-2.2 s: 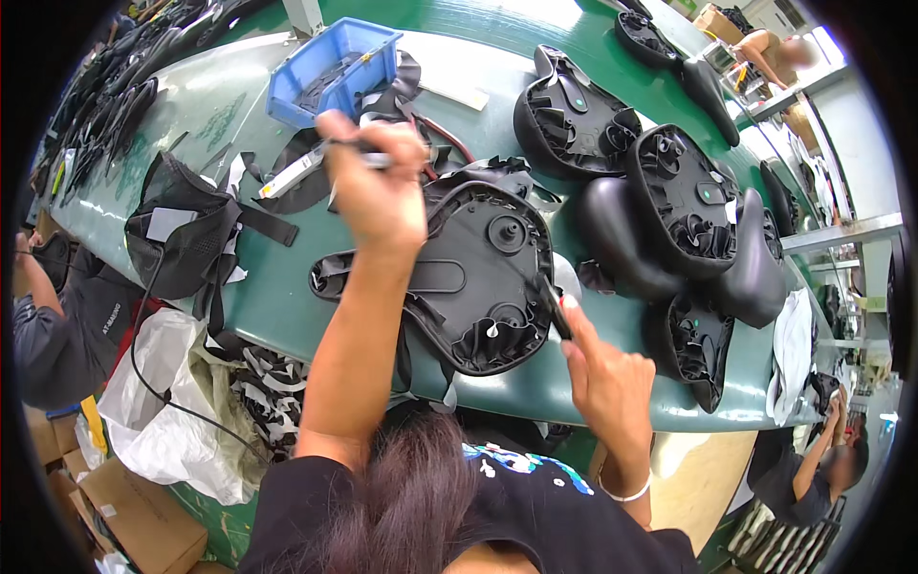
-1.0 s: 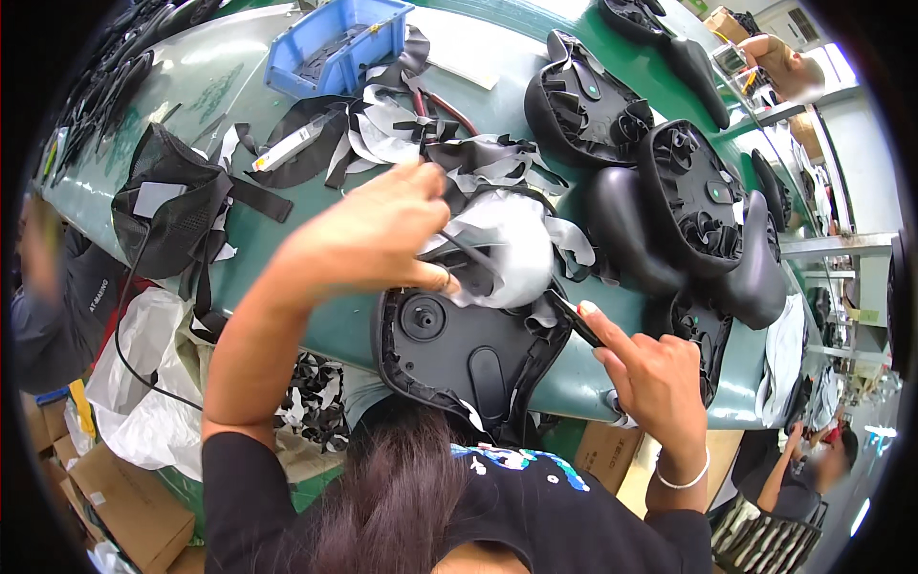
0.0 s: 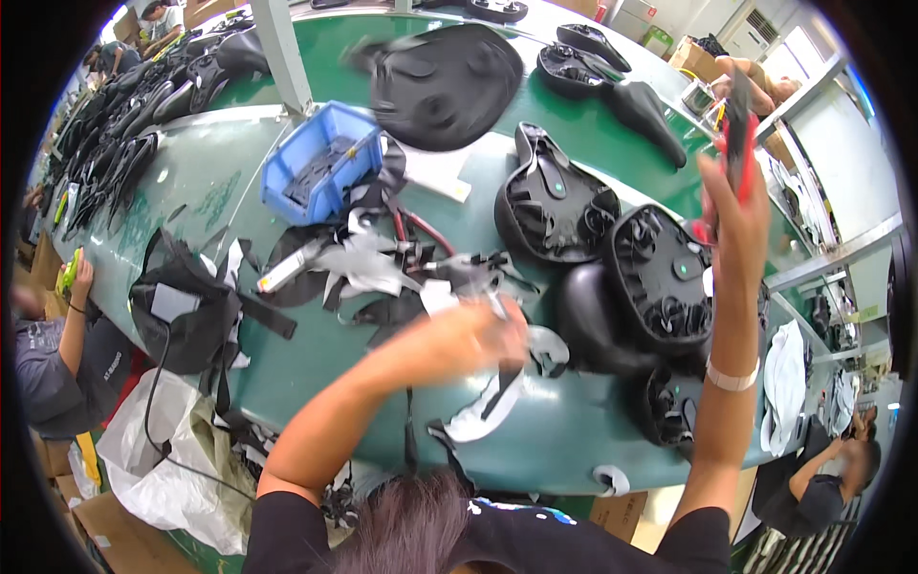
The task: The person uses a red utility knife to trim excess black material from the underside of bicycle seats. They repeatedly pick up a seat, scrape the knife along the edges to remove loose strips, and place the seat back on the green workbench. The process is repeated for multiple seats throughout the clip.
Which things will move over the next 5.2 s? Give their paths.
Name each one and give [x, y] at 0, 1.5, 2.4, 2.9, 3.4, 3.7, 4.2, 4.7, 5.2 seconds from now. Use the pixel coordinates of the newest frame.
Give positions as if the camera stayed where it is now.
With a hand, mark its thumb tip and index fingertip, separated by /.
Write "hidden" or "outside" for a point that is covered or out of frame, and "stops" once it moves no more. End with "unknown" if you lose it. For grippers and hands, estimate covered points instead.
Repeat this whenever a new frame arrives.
red utility knife: [736, 143] [660, 128] [794, 286] [525, 387] [532, 466] [529, 339] [565, 418] [527, 407] [556, 355]
black bicycle seat: [442, 86] [359, 42] [359, 42] hidden hidden hidden hidden hidden hidden
black bicycle seat: [645, 118] [619, 102] [611, 251] [422, 397] [419, 421] [420, 422] [436, 439] [439, 448] [475, 404]
black and gray trim strip: hidden hidden hidden hidden hidden [508, 379] [465, 408] [441, 353] [360, 344]
left hand: [524, 356]/[514, 344] [519, 340]/[520, 337] [575, 339]/[567, 238] [412, 330]/[401, 295] [370, 366]/[358, 358] [360, 390]/[331, 364] [497, 395]/[472, 401] [488, 379]/[482, 364] [391, 323]/[437, 326]
right hand: [706, 162]/[709, 149] [644, 146]/[661, 135] [791, 293]/[753, 247] [558, 407]/[537, 379] [538, 482]/[548, 446] [511, 369]/[529, 315] [550, 442]/[571, 395] [546, 440]/[545, 398] [576, 371]/[550, 339]

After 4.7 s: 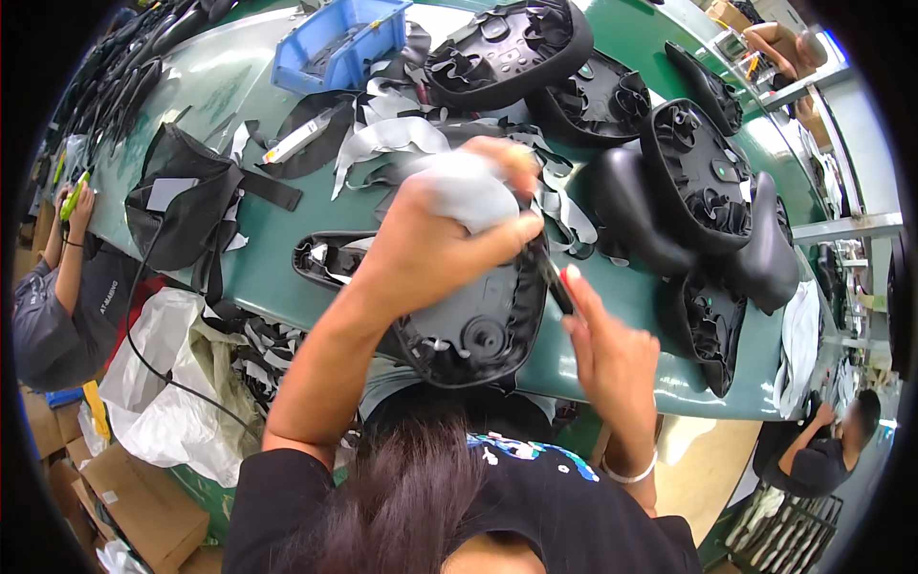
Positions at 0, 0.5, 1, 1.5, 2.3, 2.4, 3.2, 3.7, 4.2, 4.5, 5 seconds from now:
red utility knife: [555, 284] [588, 223] [605, 318] [611, 396] [644, 344] [619, 305] [620, 36] hidden [423, 394] [636, 270] [590, 275]
black bicycle seat: [459, 309] [498, 273] [517, 344] [517, 344] [516, 336] [514, 329] [705, 65] stops
black bicycle seat: [706, 88] [706, 88] [706, 88] [706, 88] [706, 88] [706, 88] [628, 28] [742, 28] [509, 295] [496, 324] [484, 256]
black and gray trim strip: [466, 187] [368, 195] [434, 183] [493, 125] [463, 146] [458, 192] hidden hidden hidden hidden hidden
bunch of black and gray scraps: [545, 187] [545, 187] [545, 187] [545, 187] [545, 187] [545, 187] [512, 181] [519, 253] [327, 432] hidden hidden
left hand: [521, 218]/[513, 204] [407, 164]/[457, 177] [453, 240]/[444, 219] [521, 113]/[509, 188] [476, 166]/[467, 145] [457, 208]/[456, 167] [549, 208]/[527, 214] [567, 295]/[575, 232] [317, 255]/[333, 260] [425, 242]/[406, 232] [492, 168]/[479, 170]
right hand: [575, 325]/[576, 272] [610, 244]/[583, 203] [628, 354]/[617, 304] [606, 423]/[621, 384] [589, 372]/[635, 329] [576, 337]/[602, 300] [629, 57]/[634, 43] unknown

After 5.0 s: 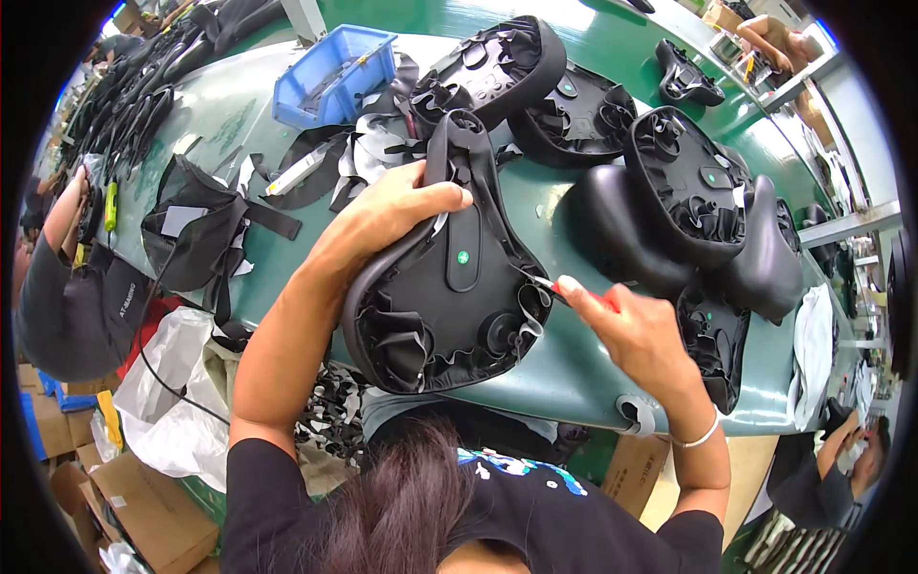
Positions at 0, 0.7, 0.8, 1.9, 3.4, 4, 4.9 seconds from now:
red utility knife: [574, 294] [636, 220] [645, 226] [546, 281] [594, 398] [766, 86] [580, 277]
black bicycle seat: [448, 280] [425, 323] [426, 320] [442, 313] [442, 313] [655, 100] [511, 32]
black bicycle seat: [495, 70] [495, 70] [495, 70] [495, 70] [495, 70] [495, 70] [431, 278]
black and gray trim strip: hidden [557, 273] [560, 279] [489, 240] [423, 157] [360, 334] hidden
left hand: [464, 197]/[458, 199] [370, 275]/[337, 250] [390, 277]/[354, 243] [474, 232]/[464, 215] [318, 90]/[332, 112] [349, 389]/[344, 362] [418, 190]/[423, 186]
right hand: [597, 322]/[566, 283] [607, 258]/[625, 221] [604, 262]/[624, 224] [566, 314]/[562, 265] [592, 418]/[603, 371] [734, 96]/[744, 100] [571, 304]/[575, 266]

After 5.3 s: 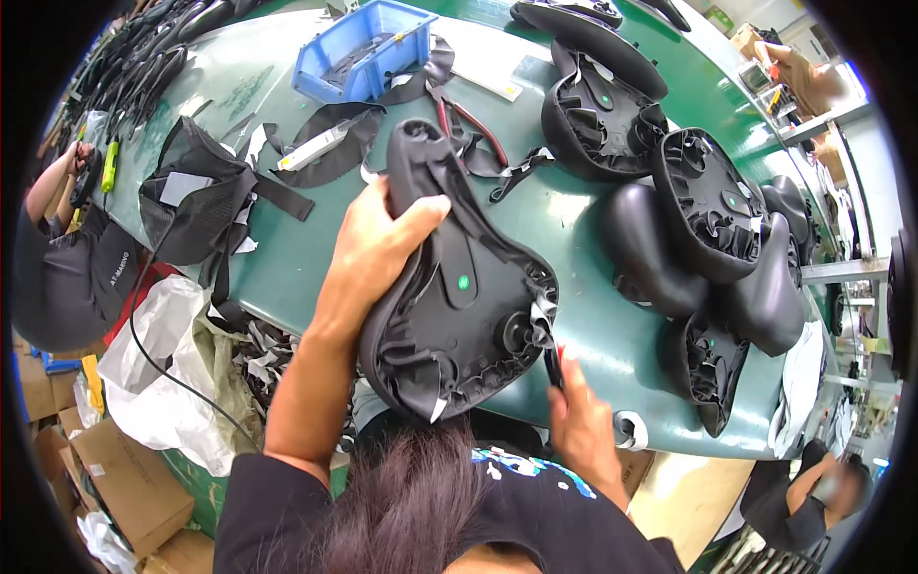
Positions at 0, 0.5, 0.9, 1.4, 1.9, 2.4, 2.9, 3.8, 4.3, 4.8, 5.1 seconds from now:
red utility knife: [554, 362] [663, 251] [565, 307] [561, 267] [565, 266] [601, 335] [572, 337] [578, 198] [555, 342] [592, 288] [769, 164]
black bicycle seat: [456, 294] [440, 318] [443, 323] [477, 337] [477, 337] [477, 337] [486, 285] [470, 298] [473, 284] [480, 275] [478, 52]
black and gray trim strip: hidden [579, 280] [525, 281] [507, 212] [400, 274] [467, 217] hidden hidden hidden hidden hidden
black and gray trim strip: hidden hidden hidden hidden hidden hidden hidden [520, 214] [419, 165] hidden hidden
left hand: [438, 202]/[425, 190] [377, 269]/[331, 226] [520, 276]/[507, 283] [508, 218]/[505, 192] [352, 259]/[408, 296] [424, 212]/[403, 184] [460, 310]/[414, 236] [528, 228]/[513, 216] [399, 125]/[393, 157] [401, 190]/[400, 196] [395, 49]/[418, 70]
right hand: [551, 397]/[571, 344] [620, 276]/[642, 234] [580, 331]/[589, 278] [578, 313]/[579, 257] [601, 282]/[566, 247] [616, 367]/[611, 313] [569, 369]/[592, 318] [563, 239]/[583, 177] [559, 372]/[573, 318] [569, 308]/[587, 284] [735, 160]/[739, 162]

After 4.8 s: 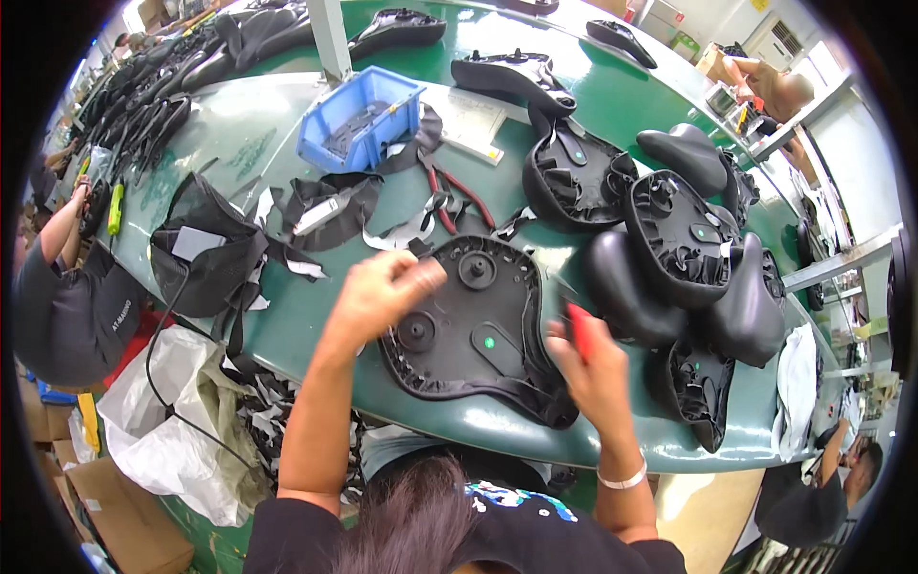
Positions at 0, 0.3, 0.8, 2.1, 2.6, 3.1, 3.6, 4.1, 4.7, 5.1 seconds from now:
red utility knife: [578, 330] [729, 193] [720, 177] [565, 334] [563, 321] [536, 413] [550, 331] [581, 337] [598, 291] [524, 301]
black bicycle seat: [478, 327] [470, 119] [414, 71] stops
black bicycle seat: [687, 155] [687, 155] [669, 153] [466, 302] [446, 346] [436, 357] [438, 352] [441, 373] [449, 369] [451, 365]
black and gray trim strip: hidden hidden hidden hidden hidden hidden hidden hidden [539, 337] [467, 326]
left hand: [404, 254]/[402, 259] [394, 123]/[414, 142] [517, 208]/[511, 210] [471, 244]/[468, 227] [420, 318]/[394, 293] [473, 307]/[461, 278] [463, 278]/[449, 274] [449, 299]/[431, 299] [474, 304]/[472, 285] [476, 310]/[454, 333]
right hand: [559, 351]/[573, 328] [697, 195]/[703, 196] [706, 164]/[710, 174] [592, 370]/[573, 327] [536, 350]/[579, 297] [551, 416]/[550, 360] [577, 362]/[537, 319] [560, 371]/[582, 315] [564, 336]/[570, 289] [551, 324]/[527, 283]

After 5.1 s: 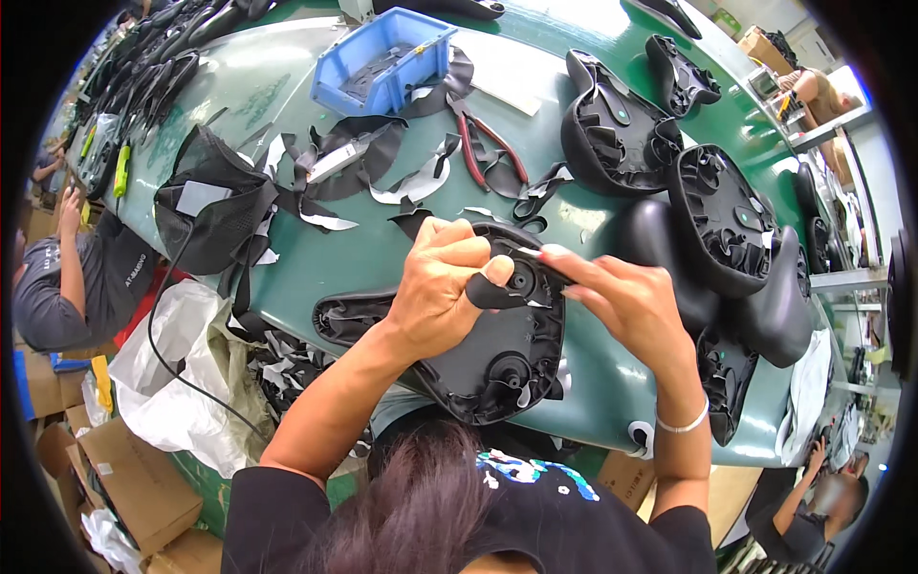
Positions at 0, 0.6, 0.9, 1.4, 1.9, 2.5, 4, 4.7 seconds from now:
red utility knife: [556, 267] [569, 309] [571, 351] [595, 343] [603, 366] [690, 368] [676, 285] [571, 377]
black bicycle seat: [473, 330] [478, 313] [500, 358] [500, 358] [500, 358] [499, 324] outside hidden
black bicycle seat: [681, 76] [681, 76] [681, 76] [681, 76] [681, 76] [681, 76] [540, 213] [491, 319]
black and gray trim strip: [495, 291] [510, 288] [435, 204] [210, 278] [587, 237] hidden hidden hidden
left hand: [507, 274]/[479, 296] [497, 288]/[493, 276] [435, 183]/[438, 203] [172, 227]/[186, 273] [595, 180]/[572, 225] [469, 229]/[463, 228] [494, 202]/[476, 166] [470, 234]/[459, 229]
right hand: [583, 294]/[563, 248] [591, 349]/[584, 297] [596, 375]/[583, 330] [623, 369]/[598, 322] [615, 403]/[613, 357] [671, 374]/[695, 350] [640, 301]/[647, 260] [574, 406]/[583, 364]

